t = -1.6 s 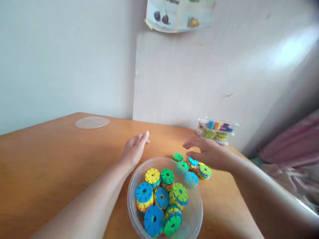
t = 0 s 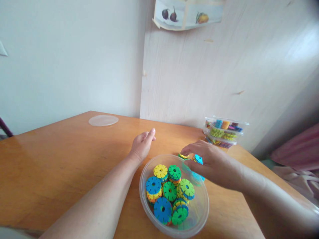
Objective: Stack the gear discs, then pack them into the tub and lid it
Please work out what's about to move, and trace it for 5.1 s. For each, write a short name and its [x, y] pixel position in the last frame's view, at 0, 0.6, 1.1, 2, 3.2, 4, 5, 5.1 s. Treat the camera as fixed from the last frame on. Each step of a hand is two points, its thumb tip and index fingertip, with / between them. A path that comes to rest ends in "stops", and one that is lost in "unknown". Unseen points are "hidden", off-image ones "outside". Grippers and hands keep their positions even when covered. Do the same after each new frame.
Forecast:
yellow gear disc: [183, 156] [182, 153] [183, 148] [170, 193] [170, 193] [170, 193] hidden hidden
yellow gear disc: hidden hidden [183, 154] [183, 154] [183, 154] [179, 149] [170, 195] [170, 195]
left hand: [154, 131]/[155, 141] [155, 136]/[153, 147] stops
right hand: [187, 162]/[181, 157] [184, 156]/[182, 149] [186, 150]/[182, 145] [185, 154]/[183, 148] [187, 146]/[185, 144] [182, 154]/[179, 148] [181, 157]/[182, 152] [183, 156]/[183, 152]

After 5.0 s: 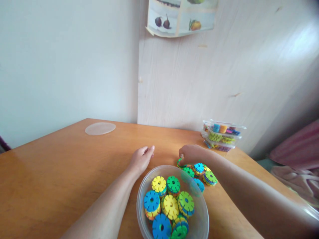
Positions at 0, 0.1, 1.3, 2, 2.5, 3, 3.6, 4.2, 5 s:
green gear disc: [179, 161] [180, 161] [171, 202] stops
blue gear disc: hidden hidden [180, 163] [177, 173] [173, 183] [173, 183] hidden hidden hidden
green gear disc: hidden hidden hidden hidden [181, 163] [181, 154] [174, 183] stops
green gear disc: hidden hidden hidden hidden hidden [181, 164] [181, 164] [180, 160] [158, 185]
right hand: [180, 165]/[181, 159] [182, 164]/[182, 159] [181, 164]/[182, 159] [180, 177]/[177, 173] [184, 162]/[183, 156] [183, 159]/[179, 154] [185, 156]/[181, 154] [182, 163]/[181, 157] [181, 155]/[179, 152]

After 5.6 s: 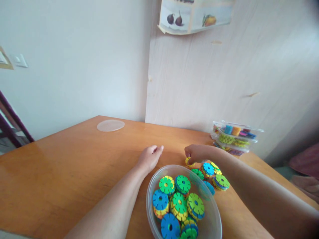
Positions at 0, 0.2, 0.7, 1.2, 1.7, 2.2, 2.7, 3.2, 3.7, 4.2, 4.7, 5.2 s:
yellow gear disc: [188, 161] [186, 161] [181, 162] [181, 162] [182, 161] [168, 188] [159, 204] stops
left hand: [163, 147]/[160, 156] [162, 147]/[160, 157] [163, 147]/[160, 156] [163, 147]/[160, 156] [164, 148]/[160, 157] [163, 148]/[160, 157] [164, 148]/[160, 157] [163, 148]/[161, 156] [164, 145]/[161, 152] [176, 166]/[172, 163] [168, 175]/[161, 170] [136, 193]/[139, 184]
right hand: [190, 163]/[189, 159] [185, 148]/[185, 150] [184, 166]/[184, 158] [183, 165]/[183, 161] [183, 166]/[183, 159] [172, 183]/[171, 187] [179, 187]/[175, 192] [168, 202]/[167, 196] [246, 214]/[238, 207] [247, 220]/[238, 214] [246, 199]/[238, 192] [224, 174]/[225, 170]

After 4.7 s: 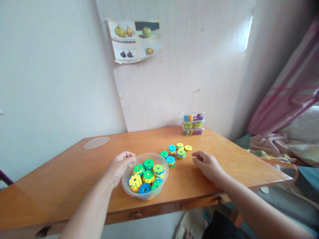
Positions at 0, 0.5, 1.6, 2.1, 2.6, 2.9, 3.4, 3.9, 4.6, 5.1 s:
yellow gear disc: [188, 147] [190, 147] [144, 189] [144, 189] [144, 189] hidden hidden hidden hidden hidden
green gear disc: hidden hidden [188, 150] [189, 148] [151, 170] [144, 189] [144, 189] [144, 189] hidden hidden
yellow gear disc: hidden hidden hidden hidden [187, 153] [188, 150] [188, 148] [171, 149] [145, 188] [145, 188]
left hand: [137, 158]/[134, 158] [115, 171]/[120, 171] [135, 198]/[127, 167] [137, 197]/[126, 167] stops
right hand: [194, 159]/[192, 157] [186, 150]/[190, 148] [180, 141]/[178, 138] [187, 150]/[191, 151] [153, 179]/[150, 168] [165, 152]/[163, 151] [188, 150]/[190, 149] [173, 154]/[171, 148] [188, 142]/[186, 139] [186, 147]/[191, 149]

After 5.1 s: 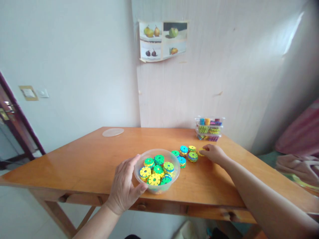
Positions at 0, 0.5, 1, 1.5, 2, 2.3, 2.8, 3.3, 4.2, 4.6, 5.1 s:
yellow gear disc: [201, 153] [157, 171] [152, 178] stops
yellow gear disc: hidden [201, 153] [201, 153] [201, 153] [199, 152] [200, 153] [175, 151] [157, 166] stops
blue gear disc: [181, 160] [181, 160] [181, 160] [181, 160] [181, 160] [181, 160] [181, 160] [181, 160] [172, 150] [168, 164] [168, 164]
left hand: [147, 186]/[140, 157] [147, 187]/[140, 157] [157, 189]/[157, 172] [161, 194]/[157, 177] [142, 172]/[144, 156] [141, 172]/[137, 156] [138, 169]/[138, 154] [139, 170]/[138, 154] [142, 175]/[139, 154] stops
right hand: [199, 150]/[203, 153] [159, 172]/[158, 162] [201, 146]/[200, 146] [204, 149]/[203, 150] [199, 153]/[201, 153] [201, 155]/[203, 154] [178, 147]/[178, 148] [175, 145]/[172, 144] [171, 156]/[172, 150] [182, 154]/[184, 155] [183, 154]/[186, 157]

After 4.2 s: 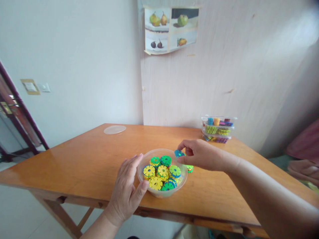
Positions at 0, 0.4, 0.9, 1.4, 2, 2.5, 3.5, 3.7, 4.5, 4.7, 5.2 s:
blue gear disc: [179, 153] [174, 168] [174, 168] [174, 168] hidden hidden hidden hidden hidden hidden hidden
lime green gear disc: [189, 167] [189, 167] [189, 167] [190, 160] [174, 169] stops
blue gear disc: hidden hidden hidden hidden [190, 168] [190, 168] [174, 173] [169, 184] hidden hidden hidden
yellow gear disc: hidden hidden hidden hidden hidden hidden [189, 166] [189, 166] [189, 163] [186, 160] [171, 179]
right hand: [179, 161]/[179, 153] [190, 158]/[192, 159] [191, 158]/[195, 161] [190, 165]/[193, 163] [189, 162]/[191, 162] [190, 162]/[192, 163] [176, 168]/[175, 173] [177, 170]/[174, 174] [189, 167]/[194, 168] [187, 164]/[187, 161] [181, 165]/[182, 166]

